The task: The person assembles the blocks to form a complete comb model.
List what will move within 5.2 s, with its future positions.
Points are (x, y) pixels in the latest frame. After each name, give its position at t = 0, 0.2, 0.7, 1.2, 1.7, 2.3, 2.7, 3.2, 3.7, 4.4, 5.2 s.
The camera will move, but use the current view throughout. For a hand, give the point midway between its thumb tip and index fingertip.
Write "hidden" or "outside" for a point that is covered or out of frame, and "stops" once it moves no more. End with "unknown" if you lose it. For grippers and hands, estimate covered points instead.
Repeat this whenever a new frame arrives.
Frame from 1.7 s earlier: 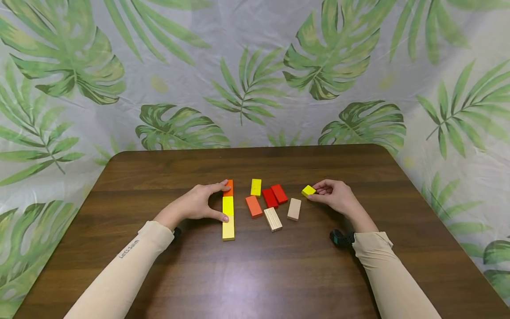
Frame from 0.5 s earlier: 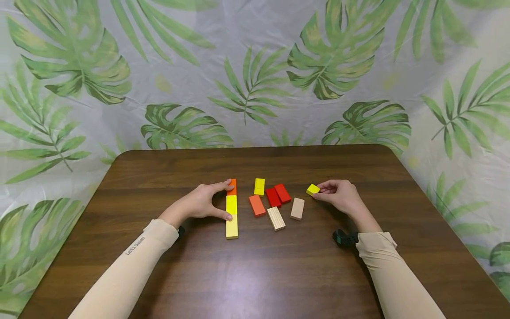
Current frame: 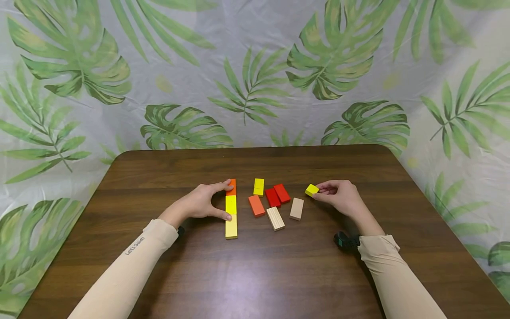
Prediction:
small yellow square block: (312, 190) (310, 190) (305, 189) (294, 193) (283, 201) (272, 210) (265, 216) (256, 221) (249, 227) (240, 234) (232, 238)
right hand: (319, 192) (317, 192) (313, 191) (302, 195) (292, 203) (281, 211) (273, 217) (266, 222) (258, 227) (248, 234) (241, 237)

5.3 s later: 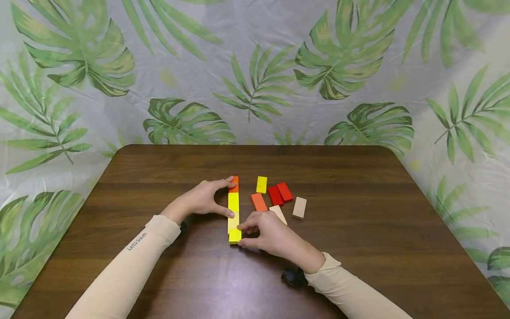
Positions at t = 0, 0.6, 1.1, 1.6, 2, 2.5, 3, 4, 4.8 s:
right hand: (244, 235) (241, 239) (242, 240) (243, 240) (242, 240) (250, 236) (274, 222) (285, 217) (285, 218)

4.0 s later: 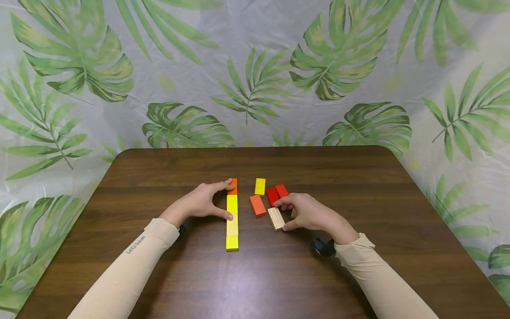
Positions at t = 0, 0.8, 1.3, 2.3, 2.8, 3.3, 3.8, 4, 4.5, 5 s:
striped natural wood block: (276, 218) (276, 218) (275, 222) (272, 224) (258, 237) (242, 259) (233, 262) stops
right hand: (283, 217) (283, 219) (282, 221) (281, 224) (269, 237) (253, 257) (244, 261) stops

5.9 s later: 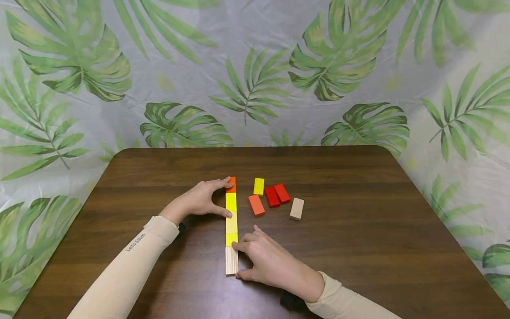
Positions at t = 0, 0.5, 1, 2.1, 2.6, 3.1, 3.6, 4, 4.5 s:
right hand: (241, 259) (242, 259) (241, 261) (284, 210) (300, 204) (303, 208) stops

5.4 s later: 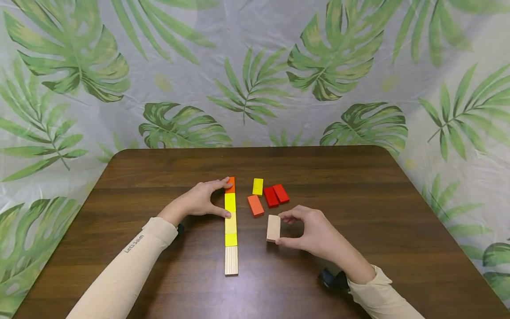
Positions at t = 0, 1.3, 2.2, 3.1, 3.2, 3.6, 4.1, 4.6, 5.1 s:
plain beige wood block: (273, 228) (237, 287) (232, 291) stops
right hand: (283, 230) (246, 285) (241, 290) (240, 290) (240, 290) (240, 291) (241, 290) (242, 290) (244, 276)

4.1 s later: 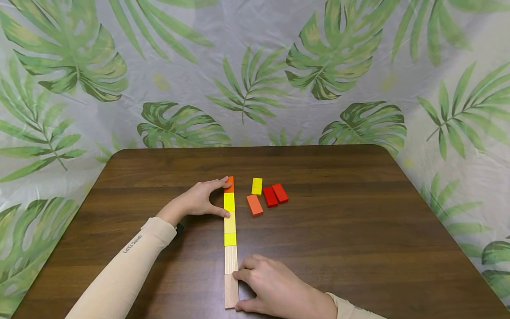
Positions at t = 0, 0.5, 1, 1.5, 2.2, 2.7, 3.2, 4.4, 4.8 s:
right hand: (240, 289) (241, 289) (243, 276) (263, 211) (268, 181) (264, 183) (262, 183) (265, 182) (266, 181)

